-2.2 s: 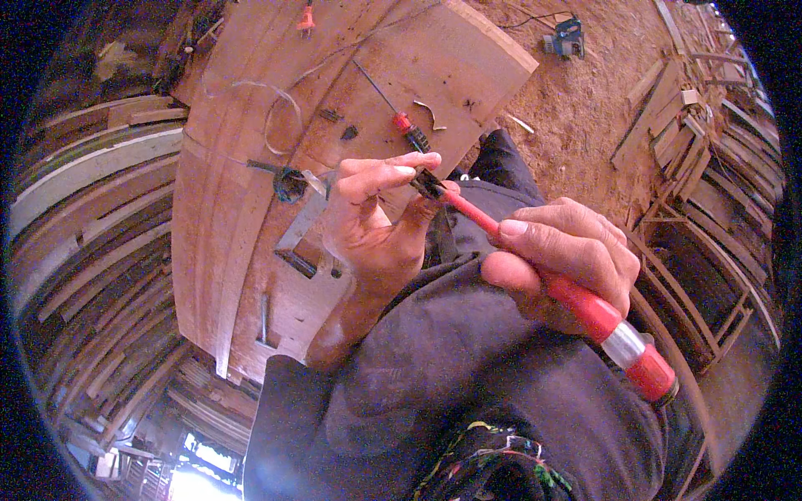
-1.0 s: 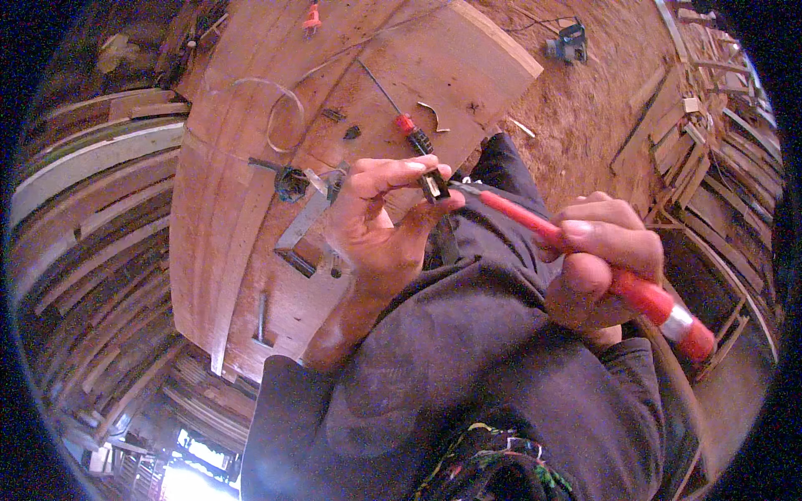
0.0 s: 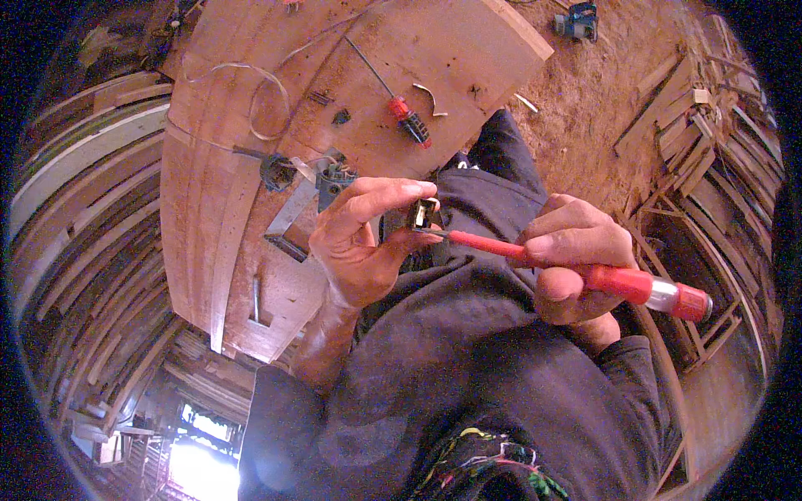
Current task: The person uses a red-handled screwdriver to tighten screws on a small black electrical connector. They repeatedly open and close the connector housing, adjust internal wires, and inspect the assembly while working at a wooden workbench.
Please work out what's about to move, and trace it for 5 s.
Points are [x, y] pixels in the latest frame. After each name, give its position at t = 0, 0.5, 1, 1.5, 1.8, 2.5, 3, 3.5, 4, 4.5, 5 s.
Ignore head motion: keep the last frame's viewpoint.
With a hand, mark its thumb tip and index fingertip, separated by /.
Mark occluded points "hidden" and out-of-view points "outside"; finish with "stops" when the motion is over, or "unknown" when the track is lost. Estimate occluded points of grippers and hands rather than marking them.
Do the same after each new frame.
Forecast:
red tester screwdriver with clear band: [589, 276] [577, 295] [580, 261] [588, 261] [586, 264] [639, 209] [421, 74] [367, 92] [303, 160] stops
small black switch base with metal contacts: [422, 214] [418, 218] [418, 218] [416, 220] [419, 220] [411, 213] [349, 218] [326, 242] [318, 236] [308, 236] [328, 219]
black switch housing with toggle lever: [341, 116] [341, 116] [341, 116] [341, 116] [341, 116] [341, 116] [341, 116] [341, 116] [341, 116] [349, 109] [318, 179]
left hand: [439, 235]/[417, 189] [434, 242]/[404, 193] [439, 238]/[410, 192] [435, 237]/[406, 195] [438, 240]/[406, 196] [430, 228]/[398, 191] [373, 226]/[332, 205] [348, 247]/[308, 234] [339, 243]/[303, 231] [330, 242]/[296, 233] [352, 228]/[311, 209]
right hand: [529, 308]/[534, 251] [479, 315]/[509, 253] [460, 273]/[497, 234] [462, 268]/[499, 229] [463, 267]/[502, 230] [651, 198]/[587, 178] [438, 69]/[458, 60] [429, 61]/[437, 45] [365, 104]/[346, 84] [352, 117]/[345, 101] [326, 193]/[321, 148]

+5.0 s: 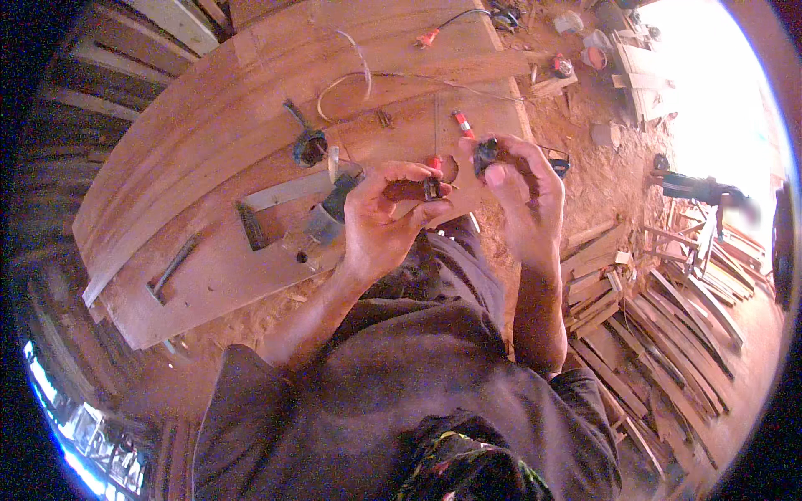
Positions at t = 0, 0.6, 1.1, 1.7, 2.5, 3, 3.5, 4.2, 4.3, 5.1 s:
small black switch base with metal contacts: [432, 189] [482, 191] [491, 178] [493, 177] [495, 177] [495, 182] [490, 182] [526, 162] [530, 162] [554, 160]
black switch housing with toggle lever: [485, 154] [516, 180] [524, 162] [521, 167] [515, 171] [512, 176] [502, 180] [547, 153] [550, 153] [571, 142]
left hand: [442, 206]/[428, 173] [487, 209]/[481, 174] [500, 201]/[487, 161] [497, 200]/[491, 162] [501, 199]/[495, 164] [502, 200]/[493, 176] [493, 197]/[488, 153] [534, 187]/[540, 125] [533, 185]/[539, 125] [539, 163]/[563, 104]
right hand: [487, 164]/[485, 141] [524, 187]/[521, 157] [538, 168]/[527, 143] [524, 177]/[522, 146] [519, 184]/[521, 153] [518, 186]/[521, 160] [507, 192]/[512, 168] [550, 166]/[554, 138] [552, 166]/[559, 138] [541, 169]/[598, 130]

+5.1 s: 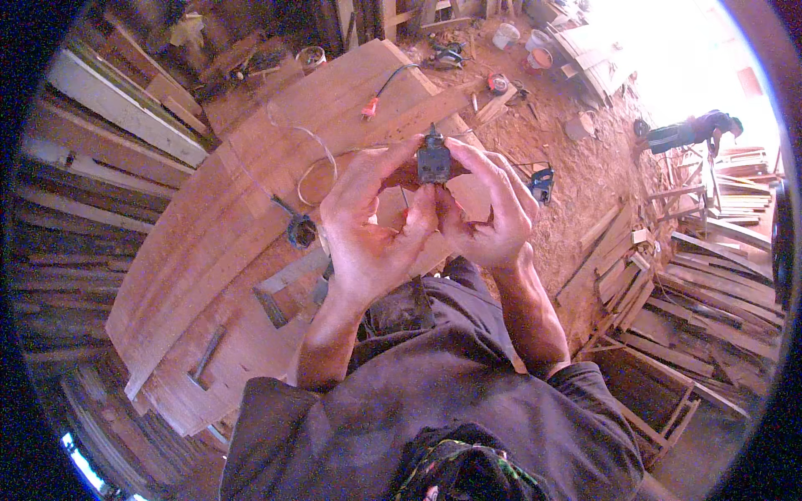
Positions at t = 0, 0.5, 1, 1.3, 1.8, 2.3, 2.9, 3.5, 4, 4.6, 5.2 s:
small black switch base with metal contacts: [434, 179] [445, 192] [440, 195] [444, 197] [448, 214] [432, 213] [432, 203] [415, 209] [400, 213] [410, 212] [413, 218]
black switch housing with toggle lever: [434, 160] [445, 174] [441, 179] [444, 181] [448, 198] [431, 198] [430, 189] [416, 191] [403, 195] [413, 195] [415, 201]
left hand: [424, 187]/[414, 137] [438, 198]/[423, 157] [435, 202]/[423, 162] [438, 205]/[423, 160] [439, 219]/[425, 175] [432, 223]/[414, 183] [415, 205]/[417, 169] [411, 213]/[396, 166] [396, 220]/[372, 168] [411, 216]/[396, 173] [413, 224]/[397, 179]
right hand: [440, 189]/[453, 139] [446, 193]/[466, 158] [444, 197]/[462, 163] [447, 198]/[467, 161] [442, 212]/[465, 177] [436, 217]/[451, 181] [441, 208]/[442, 169] [435, 217]/[438, 186] [431, 219]/[435, 182] [440, 222]/[438, 185] [445, 228]/[443, 188]

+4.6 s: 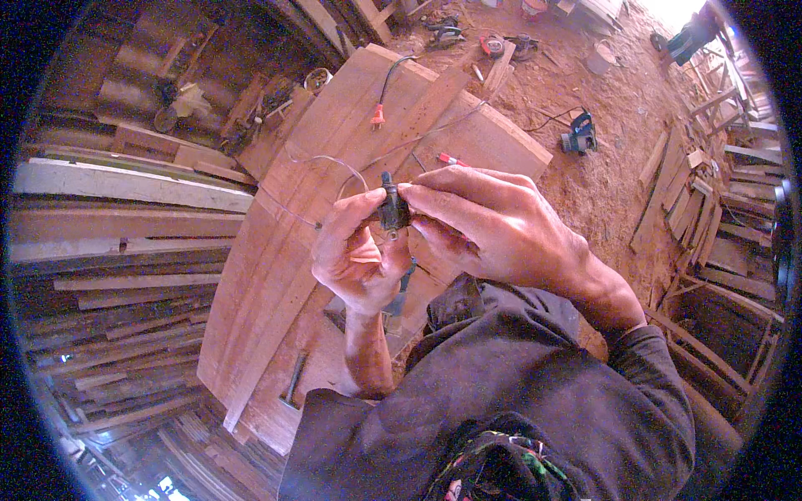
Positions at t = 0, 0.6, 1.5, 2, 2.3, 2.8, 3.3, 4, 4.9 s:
red tester screwdriver with clear band: [456, 163] [456, 163] [456, 163] [456, 163] [456, 163] [456, 163] [456, 163] [456, 163] [446, 184]
small black switch base with metal contacts: [395, 225] [401, 229] [411, 227] [398, 213] [403, 218] [342, 241] [300, 242] [316, 232] [290, 207]
black switch housing with toggle lever: [393, 209] [399, 213] [411, 213] [406, 206] [412, 214] [336, 225] [291, 229] [308, 219] [280, 196]
screwdriver with red and black grip: [403, 228] [403, 228] [403, 228] [403, 228] [403, 228] [403, 228] [417, 192] [429, 213] [438, 246]
left hand: [400, 227]/[372, 193] [409, 233]/[376, 198] [418, 231]/[392, 195] [395, 225]/[388, 194] [394, 223]/[396, 193] [347, 240]/[302, 209] [308, 246]/[258, 224] [317, 228]/[272, 210] [295, 208]/[256, 193]
right hand: [430, 225]/[407, 194] [438, 229]/[414, 196] [445, 218]/[428, 195] [429, 220]/[405, 181] [430, 232]/[392, 198] [443, 195]/[447, 184] [439, 197]/[434, 181] [431, 222]/[427, 213] [454, 173]/[449, 166]

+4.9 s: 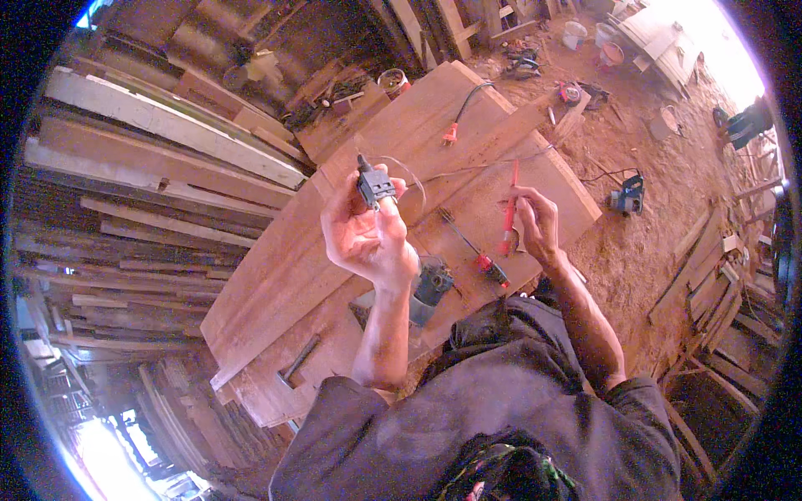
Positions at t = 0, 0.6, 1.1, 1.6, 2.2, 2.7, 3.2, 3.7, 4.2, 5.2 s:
red tester screwdriver with clear band: [510, 213] [462, 224] [463, 222] [464, 226] [460, 244] [507, 179] [514, 199] [526, 207] [537, 203] [563, 220]
small black switch base with metal contacts: [380, 198] [395, 182] [401, 184] [406, 189] [405, 203] [430, 213] [464, 221] [492, 239] [493, 232] [508, 234]
black switch housing with toggle lever: [373, 185] [388, 172] [394, 172] [399, 177] [397, 190] [427, 198] [464, 205] [493, 226] [492, 219] [508, 222]
left hand: [385, 200]/[349, 176] [398, 184]/[360, 161] [407, 186]/[370, 157] [411, 192]/[378, 163] [405, 205]/[365, 175] [427, 216]/[395, 176] [462, 222]/[451, 187] [489, 242]/[487, 208] [486, 236]/[487, 203] [496, 240]/[501, 205]
right hand: [513, 203]/[511, 196] [475, 241]/[459, 204] [480, 239]/[463, 205] [481, 248]/[465, 215] [469, 268]/[456, 229] [453, 219]/[461, 161] [483, 229]/[485, 186] [503, 249]/[513, 213] [506, 245]/[510, 211] [517, 235]/[525, 212]

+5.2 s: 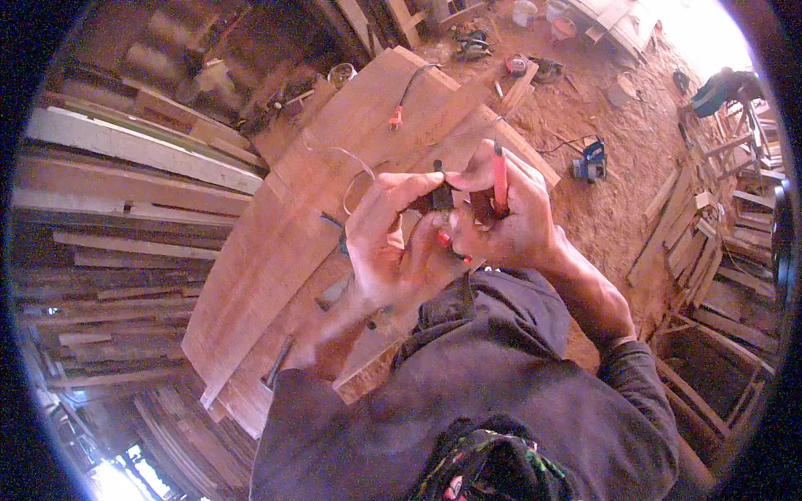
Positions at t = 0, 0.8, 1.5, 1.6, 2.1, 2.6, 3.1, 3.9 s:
red tester screwdriver with clear band: [500, 184] [509, 155] [489, 152] [487, 152] [473, 166] [471, 172] [463, 167] [461, 165]
small black switch base with metal contacts: [442, 207] [463, 161] [453, 156] [445, 156] [414, 164] [411, 178] [400, 182] [393, 192]
black switch housing with toggle lever: [441, 194] [453, 149] [444, 144] [438, 143] [407, 151] [405, 166] [397, 168] [398, 178]
left hand: [432, 215]/[430, 177] [457, 190]/[427, 127] [447, 178]/[421, 127] [440, 175]/[416, 125] [418, 175]/[381, 125] [418, 187]/[376, 138] [406, 188]/[377, 141] [391, 206]/[380, 147]
right hand: [453, 207]/[457, 181] [463, 165]/[452, 135] [447, 163]/[438, 129] [440, 166]/[435, 129] [420, 183]/[415, 140] [426, 182]/[411, 161] [428, 185]/[418, 155] [494, 168]/[471, 147]

